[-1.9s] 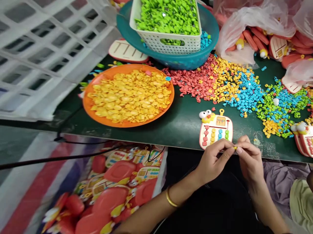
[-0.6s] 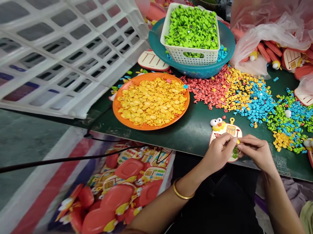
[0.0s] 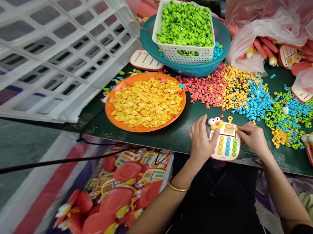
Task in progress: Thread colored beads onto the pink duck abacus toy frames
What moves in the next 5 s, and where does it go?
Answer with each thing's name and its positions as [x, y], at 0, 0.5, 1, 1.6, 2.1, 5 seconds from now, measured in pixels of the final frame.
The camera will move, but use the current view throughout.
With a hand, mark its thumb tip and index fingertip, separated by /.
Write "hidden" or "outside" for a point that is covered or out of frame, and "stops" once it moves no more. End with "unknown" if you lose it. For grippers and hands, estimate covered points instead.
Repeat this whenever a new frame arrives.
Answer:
pink duck abacus toy frame: [225, 140] [225, 140] [225, 140] [226, 141] [202, 149] hidden
left hand: [218, 129]/[209, 116] [218, 130]/[211, 119] [217, 131]/[211, 119] [218, 140]/[210, 128] [198, 144]/[194, 137] unknown
right hand: [238, 130]/[235, 129] [237, 130]/[232, 130] [236, 130]/[235, 126] [240, 132]/[236, 132] [220, 134]/[213, 131] unknown

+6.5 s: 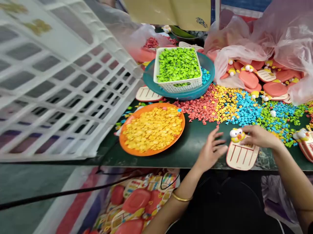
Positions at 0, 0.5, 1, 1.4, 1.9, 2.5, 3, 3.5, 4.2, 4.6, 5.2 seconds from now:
pink duck abacus toy frame: [243, 151] [234, 155] [236, 154] [236, 156] [236, 155] [236, 154] [236, 154] [236, 154] [236, 153] [236, 159] [235, 152]
left hand: [225, 146]/[218, 129] [230, 159]/[232, 149] [234, 162]/[232, 144] [233, 163]/[232, 145] [231, 160]/[235, 150] [231, 160]/[231, 147] [231, 158]/[228, 149] [232, 158]/[230, 148] [237, 161]/[229, 157] [237, 162]/[232, 155] [234, 159]/[230, 149]
right hand: [242, 140]/[239, 135] [222, 127]/[221, 129] [241, 148]/[235, 148] [219, 124]/[219, 124] [227, 125]/[223, 127] [241, 139]/[237, 141] [242, 137]/[239, 139] [241, 145]/[237, 146] [243, 149]/[238, 149] [213, 124]/[211, 125] [243, 141]/[237, 139]

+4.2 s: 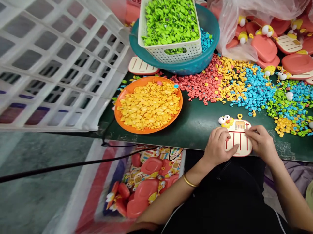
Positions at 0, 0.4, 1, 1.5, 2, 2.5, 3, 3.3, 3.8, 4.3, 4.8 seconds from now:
bunch of red beads: hidden hidden [204, 88] [204, 88] [213, 96] [211, 99] stops
left hand: [239, 146]/[230, 141] [238, 148]/[234, 140] [235, 144]/[231, 134] [224, 124]/[223, 120] [209, 90]/[218, 88] [241, 153]/[237, 134] [234, 145]/[232, 133] [235, 144]/[232, 136] [236, 143]/[229, 143] [236, 143]/[233, 133] [237, 142]/[236, 129]
right hand: [246, 135]/[241, 134] [214, 105]/[213, 105] [247, 126]/[241, 123] [239, 122]/[232, 117] [213, 111]/[211, 112] [246, 125]/[245, 127] [247, 128]/[241, 123] [242, 137]/[234, 131] [243, 136]/[236, 136] [236, 114]/[234, 116] [244, 129]/[239, 128]

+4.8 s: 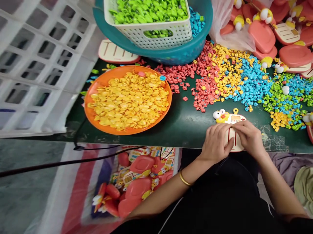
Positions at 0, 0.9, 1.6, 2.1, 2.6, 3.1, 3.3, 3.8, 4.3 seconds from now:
left hand: [234, 139]/[233, 125] [237, 141]/[230, 133] [238, 140]/[234, 131] [238, 141]/[235, 129] [238, 141]/[235, 129] [237, 140]/[233, 132] [237, 140]/[233, 132] [237, 140]/[231, 134] [236, 139]/[232, 129]
right hand: [241, 125]/[235, 124] [245, 121]/[239, 119] [241, 125]/[236, 125] [245, 125]/[241, 122] [243, 121]/[241, 122] [246, 115]/[242, 117] [246, 120]/[241, 117] [246, 124]/[239, 121] [224, 100]/[219, 102]

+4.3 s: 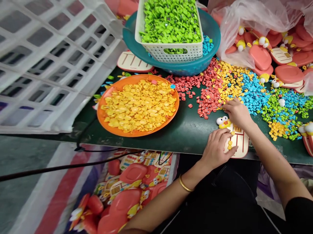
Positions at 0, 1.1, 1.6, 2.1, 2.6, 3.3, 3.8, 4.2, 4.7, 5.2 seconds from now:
pink duck abacus toy frame: [236, 139] [233, 137] [233, 136] [231, 135] [232, 134] stops
left hand: [237, 146]/[233, 136] [238, 147]/[232, 139] [236, 145]/[236, 133] [237, 144]/[231, 133] [232, 141]/[240, 131] [239, 148]/[232, 138] [239, 145]/[240, 131] [239, 146]/[234, 137] [239, 145]/[239, 132] [239, 147]/[237, 134]
right hand: [226, 108]/[222, 110] [240, 136]/[231, 134] [249, 120]/[246, 119] [239, 131]/[232, 131] [247, 114]/[244, 114] [243, 126]/[236, 125] [242, 121]/[238, 121] [242, 130]/[234, 129] [245, 122]/[239, 119] [255, 123]/[249, 120]

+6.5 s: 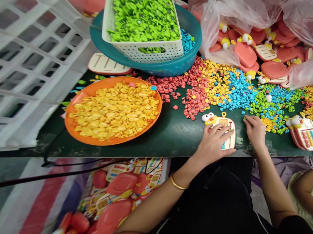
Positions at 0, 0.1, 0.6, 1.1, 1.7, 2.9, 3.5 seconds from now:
left hand: [236, 150]/[235, 132] [236, 150]/[235, 136] [235, 150]/[232, 137] [235, 152]/[231, 133] [238, 153]/[229, 137] [235, 147]/[236, 154] [228, 145]/[229, 156]
right hand: [245, 119]/[242, 116] [238, 121]/[233, 117] [251, 111]/[250, 110] [232, 122]/[229, 122] [244, 114]/[244, 115] [236, 148]/[233, 144] [232, 152]/[227, 146]

